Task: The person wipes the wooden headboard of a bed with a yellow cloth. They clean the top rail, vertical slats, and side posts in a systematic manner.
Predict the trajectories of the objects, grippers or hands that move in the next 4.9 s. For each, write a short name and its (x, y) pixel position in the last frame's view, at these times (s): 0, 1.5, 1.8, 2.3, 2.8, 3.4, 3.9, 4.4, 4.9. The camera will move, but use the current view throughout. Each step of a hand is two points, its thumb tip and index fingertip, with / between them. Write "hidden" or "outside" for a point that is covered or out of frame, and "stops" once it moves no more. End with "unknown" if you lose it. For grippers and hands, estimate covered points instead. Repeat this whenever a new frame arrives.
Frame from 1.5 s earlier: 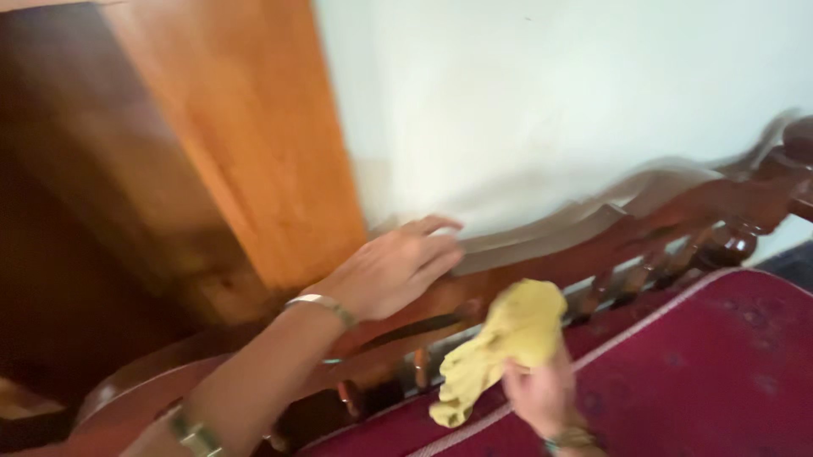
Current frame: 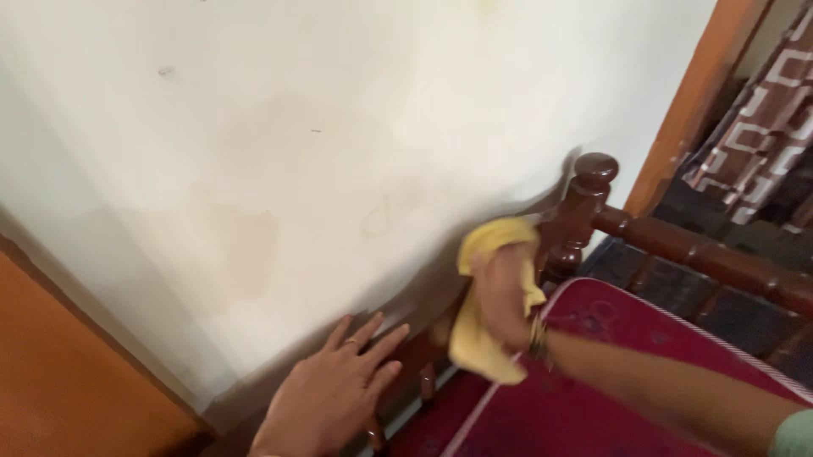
yellow cloth: (485, 298) (532, 314) (530, 299) (445, 390) (551, 277) (517, 315) (460, 383) outside outside
left hand: (391, 396)/(400, 350) (503, 271)/(500, 238) (498, 256)/(494, 238) (497, 250)/(493, 238) (510, 275)/(512, 247) (497, 269)/(501, 245) (502, 272)/(488, 237) outside outside
right hand: (491, 243)/(488, 245) (523, 326)/(510, 314) (525, 286)/(527, 267) (515, 317)/(499, 313) (582, 239)/(559, 240) (537, 293)/(499, 303) (461, 359)/(443, 365) (431, 437)/(388, 431) outside

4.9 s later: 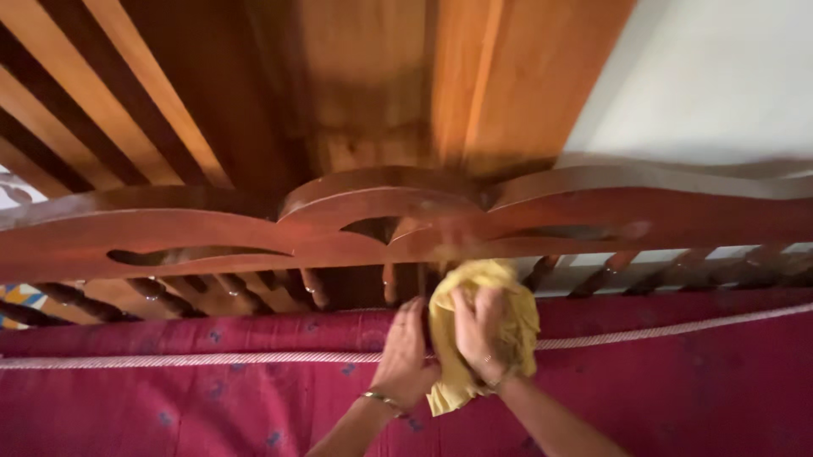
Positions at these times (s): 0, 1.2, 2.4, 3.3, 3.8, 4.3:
yellow cloth: (480, 328) (515, 356) (512, 339) (582, 315) (540, 313) (536, 325)
left hand: (427, 365)/(413, 302) (443, 349)/(437, 302) (481, 333)/(484, 311) (609, 278)/(650, 250) (669, 218)/(672, 176) (672, 212)/(665, 176)
right hand: (462, 288)/(468, 280) (548, 303)/(539, 298) (512, 295)/(516, 296) (621, 279)/(628, 268) (570, 240)/(575, 233) (538, 282)/(543, 261)

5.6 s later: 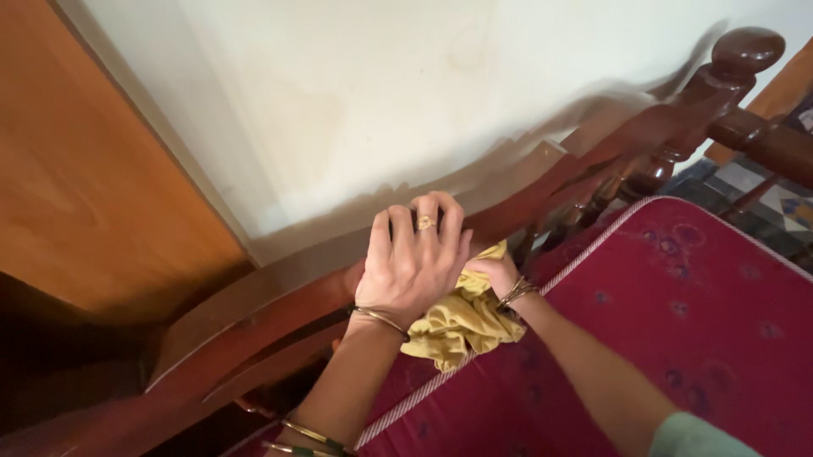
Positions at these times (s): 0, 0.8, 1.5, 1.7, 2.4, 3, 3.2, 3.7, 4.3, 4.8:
yellow cloth: (464, 320) (441, 312) (735, 240) (770, 238) (625, 299) (626, 307) (652, 275) (631, 301) (661, 287) (565, 289)
left hand: (459, 219)/(426, 193) (461, 219)/(431, 195) (602, 156)/(571, 105) (577, 168)/(537, 117) (571, 166)/(529, 122) (560, 165)/(523, 123) (559, 167)/(523, 128) (561, 167)/(529, 128) (573, 163)/(540, 135) (573, 166)/(541, 139)
right hand: (469, 260)/(465, 256) (468, 273)/(483, 273) (803, 215)/(747, 196) outside/(803, 189) (660, 285)/(633, 285) (647, 275)/(624, 247) (702, 231)/(703, 199) (649, 308)/(654, 292) (691, 217)/(671, 221) (512, 227)/(533, 213)

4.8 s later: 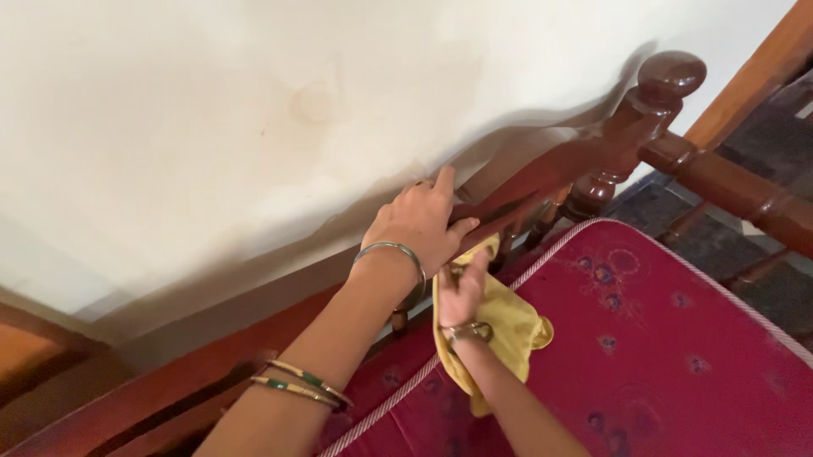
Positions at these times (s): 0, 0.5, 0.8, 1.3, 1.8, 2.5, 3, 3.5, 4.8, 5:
yellow cloth: (498, 324) (480, 332) (480, 331) (485, 334) (489, 310) (489, 323) (485, 316) (523, 298) (541, 277) (564, 268)
left hand: (474, 225)/(445, 193) (470, 223)/(443, 196) (470, 222)/(445, 193) (471, 222)/(443, 190) (540, 183)/(532, 129) (518, 195)/(540, 122) (523, 182)/(533, 123) (539, 170)/(541, 130) (552, 164)/(544, 137) (550, 163)/(542, 136)
right hand: (445, 260)/(466, 245) (443, 277)/(439, 263) (444, 294)/(456, 278) (453, 274)/(464, 273) (482, 222)/(485, 212) (486, 246)/(496, 244) (484, 253)/(498, 256) (510, 232)/(519, 228) (576, 209)/(569, 203) (634, 179)/(599, 175)

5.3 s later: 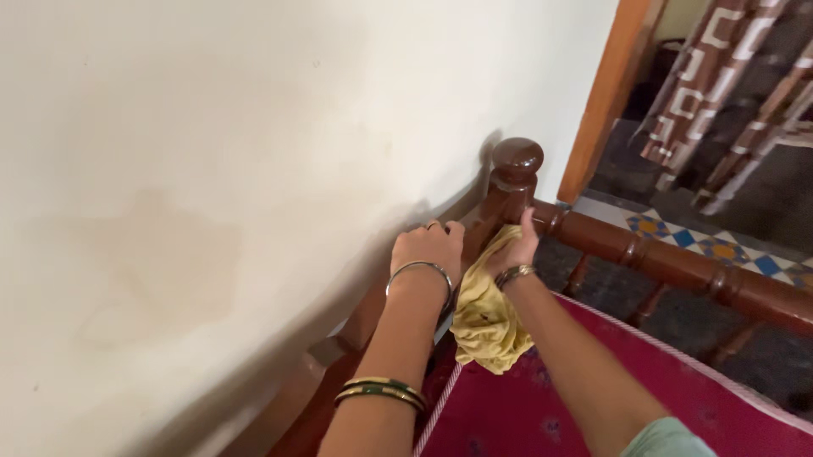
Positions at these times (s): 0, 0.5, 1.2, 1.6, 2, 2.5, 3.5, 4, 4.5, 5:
yellow cloth: (488, 311) (538, 299) (561, 317) (531, 227) (516, 227) (513, 229) (533, 261) (542, 254) (518, 290) (509, 271)
left hand: (445, 258)/(446, 228) (485, 239)/(480, 234) (455, 262)/(453, 236) (458, 274)/(451, 239) (439, 290)/(432, 257) (450, 290)/(443, 256) (455, 276)/(456, 241) (455, 280)/(460, 241) (466, 270)/(462, 237) (462, 271)/(462, 233)
right hand: (534, 215)/(490, 219) (578, 273)/(571, 261) (588, 225)/(601, 219) (508, 204)/(537, 177) (485, 198)/(487, 163) (483, 170)/(489, 165) (511, 253)/(550, 200) (539, 240)/(541, 203) (534, 290)/(529, 281) (506, 254)/(541, 239)

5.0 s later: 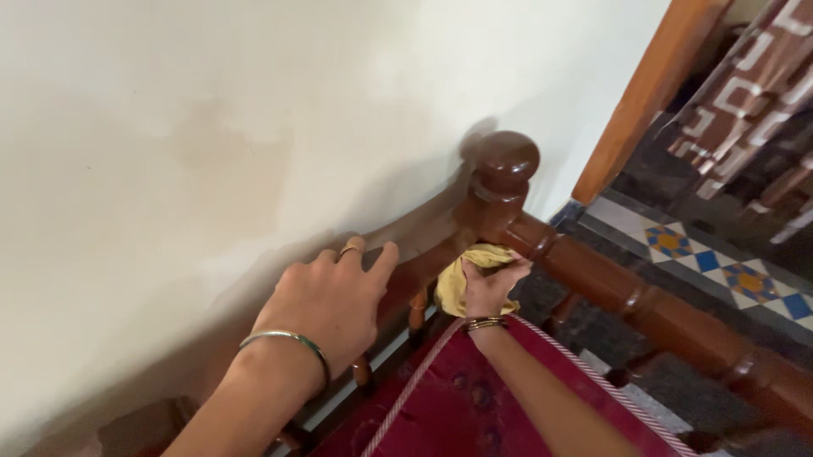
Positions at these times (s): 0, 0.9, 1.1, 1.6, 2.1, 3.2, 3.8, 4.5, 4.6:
yellow cloth: (467, 279) (469, 281) (457, 306) (496, 245) (469, 311) (477, 290) (482, 296) (499, 337) (519, 355)
left hand: (364, 301)/(379, 243) (364, 301)/(371, 246) (361, 305)/(367, 249) (442, 270)/(468, 212) (438, 267)/(469, 215) (445, 277)/(477, 213) (442, 272)/(476, 217) (422, 270)/(465, 216) (422, 270)/(464, 217)
right hand: (468, 257)/(513, 245) (480, 251)/(495, 207) (458, 299)/(455, 265) (501, 220)/(530, 186) (452, 286)/(441, 266) (456, 283)/(471, 261) (454, 300)/(453, 286) (479, 325)/(481, 311) (524, 342)/(519, 321)

